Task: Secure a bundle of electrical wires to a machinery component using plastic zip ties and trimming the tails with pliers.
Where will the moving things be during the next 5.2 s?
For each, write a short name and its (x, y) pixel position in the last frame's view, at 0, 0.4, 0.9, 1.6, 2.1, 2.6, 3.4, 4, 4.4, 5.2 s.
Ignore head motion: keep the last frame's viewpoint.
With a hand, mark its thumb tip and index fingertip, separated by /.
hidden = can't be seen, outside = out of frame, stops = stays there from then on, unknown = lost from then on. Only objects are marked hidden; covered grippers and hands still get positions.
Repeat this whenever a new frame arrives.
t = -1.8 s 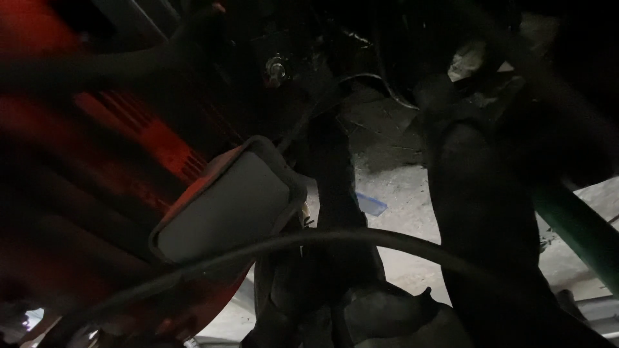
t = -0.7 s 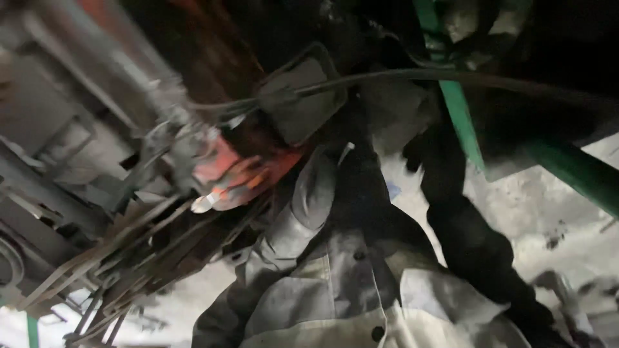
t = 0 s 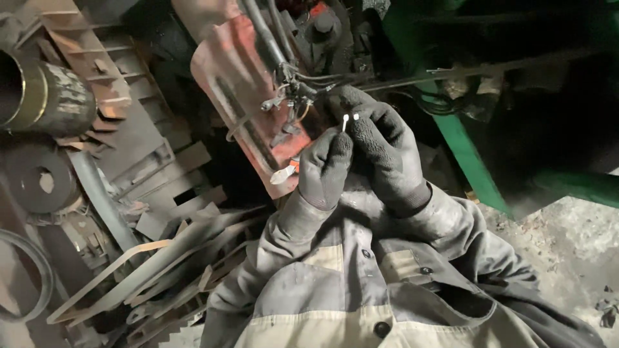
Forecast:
pair of white zip ties: (349, 130) (348, 159) (340, 150) (344, 143) (362, 147) (355, 138) (350, 134) (350, 100) (353, 111) (351, 110)
left hand: (347, 137)/(350, 147) (340, 148)/(356, 149) (331, 152)/(344, 160) (342, 126)/(348, 121) (314, 124)/(318, 119) (319, 77)/(326, 68) (316, 85)/(315, 79) (350, 82)/(350, 77) (354, 87)/(352, 81) (347, 101)/(344, 97)
right hand: (359, 121)/(352, 117) (378, 137)/(367, 109) (350, 170)/(340, 155) (347, 161)/(349, 152) (364, 144)/(361, 147) (350, 117)/(341, 127) (345, 117)/(341, 129) (354, 114)/(350, 113) (357, 111)/(351, 116) (363, 115)/(363, 107)

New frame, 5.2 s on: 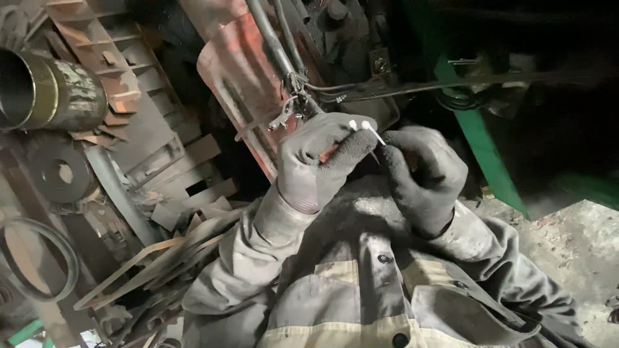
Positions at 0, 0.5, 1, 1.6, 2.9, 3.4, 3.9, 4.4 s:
pair of white zip ties: (377, 143) (370, 167) (375, 166) (370, 188) (378, 157) (362, 149) (357, 143) (358, 148)
left hand: (374, 139)/(369, 132) (373, 156)/(366, 153) (368, 155)/(370, 144) (371, 158)/(380, 140) (357, 105)/(362, 96) (334, 89)/(337, 77) (323, 101)/(325, 91) (320, 107)/(318, 106)
right hand: (390, 145)/(391, 136) (382, 166)/(389, 151) (375, 169)/(372, 151) (360, 197)/(364, 159) (376, 154)/(368, 161) (359, 135)/(352, 149) (352, 129)/(342, 134) (354, 131)/(348, 142)

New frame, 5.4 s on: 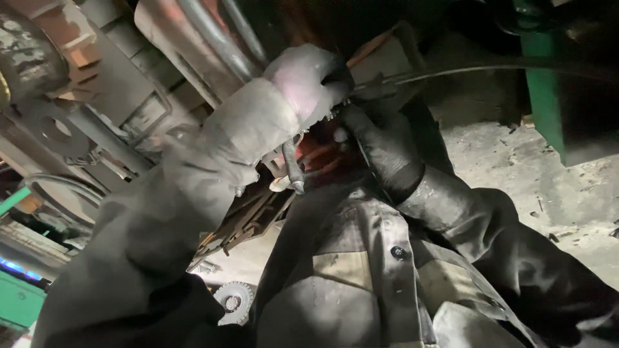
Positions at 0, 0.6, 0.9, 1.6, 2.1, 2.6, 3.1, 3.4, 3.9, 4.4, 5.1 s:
pair of white zip ties: (362, 150) (356, 153) (364, 146) (345, 123) (348, 124) (344, 123) (348, 125) (347, 126) (346, 125) (343, 116) (341, 135)
left hand: (340, 93)/(336, 81) (342, 81)/(342, 65) (344, 99)/(349, 72) (346, 102)/(350, 74) (347, 106)/(349, 83) (345, 106)/(348, 81) (341, 108)/(348, 82) (342, 109)/(348, 83) (344, 111)/(347, 84) (342, 117)/(347, 63) (340, 118)/(344, 43)
right hand: (349, 109)/(342, 124) (361, 143)/(352, 126) (371, 166)/(361, 140) (347, 145)/(345, 168) (351, 141)/(344, 163) (338, 140)/(333, 155) (350, 141)/(347, 158) (343, 144)/(343, 158) (338, 142)/(339, 151) (343, 133)/(335, 138) (344, 102)/(343, 80)

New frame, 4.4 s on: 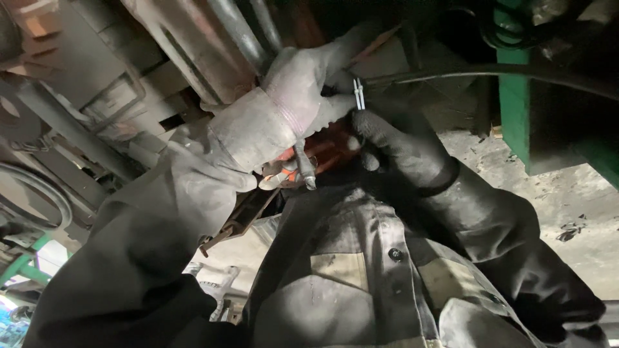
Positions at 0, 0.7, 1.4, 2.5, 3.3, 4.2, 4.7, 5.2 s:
pair of white zip ties: (360, 100) (359, 124) (363, 100) hidden (363, 37) outside outside outside
left hand: (355, 101)/(367, 42) (350, 102)/(367, 20) (348, 111)/(343, 87) (352, 70)/(359, 47) (358, 46)/(349, 49) (373, 54)/(367, 56) outside/(376, 2) outside
right hand: (360, 118)/(348, 123) (365, 84)/(365, 60) (406, 41)/(404, 30) (405, 8)/(365, 45) (353, 88)/(351, 62) (364, 75)/(367, 63) (365, 47)/(369, 24) (473, 28)/outside

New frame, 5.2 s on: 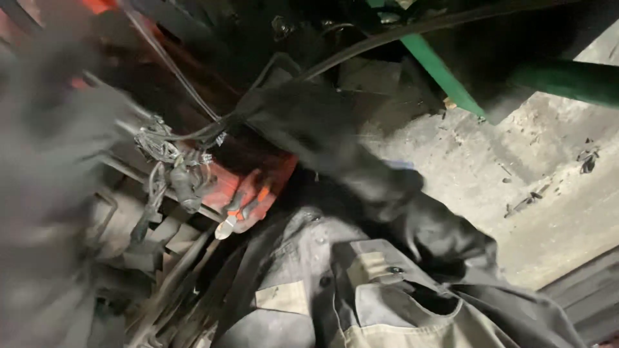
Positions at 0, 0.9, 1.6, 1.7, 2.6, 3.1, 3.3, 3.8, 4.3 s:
pair of white zip ties: hidden hidden hidden (427, 33) outside outside outside outside outside
left hand: (244, 85)/(259, 96) (244, 111)/(246, 107) (341, 118)/(330, 100) (343, 149)/(331, 127) outside outside outside outside outside/(260, 331)
right hand: (278, 130)/(273, 109) (379, 53)/(375, 52) (404, 43)/(394, 43) (408, 58)/(397, 57) outside outside outside outside (279, 286)/(266, 265)

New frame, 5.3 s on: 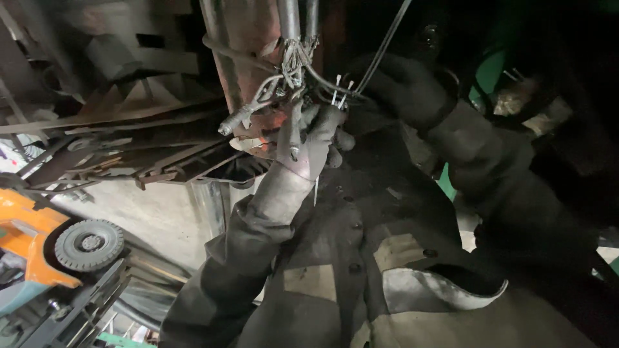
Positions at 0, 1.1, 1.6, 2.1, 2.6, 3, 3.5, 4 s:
pair of white zip ties: (329, 126) (327, 124) (331, 135) (321, 125) (322, 131) (325, 131) (333, 131) (328, 142)
left hand: (333, 109)/(342, 117) (319, 101)/(334, 108) (289, 114)/(329, 107) (310, 159)/(301, 115) (327, 132)/(291, 109) (319, 126)/(310, 103) (333, 124)/(329, 120) (338, 133)/(341, 120)
right hand: (367, 73)/(356, 69) (351, 87)/(351, 82) (348, 78)/(350, 73) (343, 74)/(346, 80) (340, 75)/(342, 80) (338, 76)/(341, 71) (336, 84)/(336, 77) (336, 85)/(336, 77)

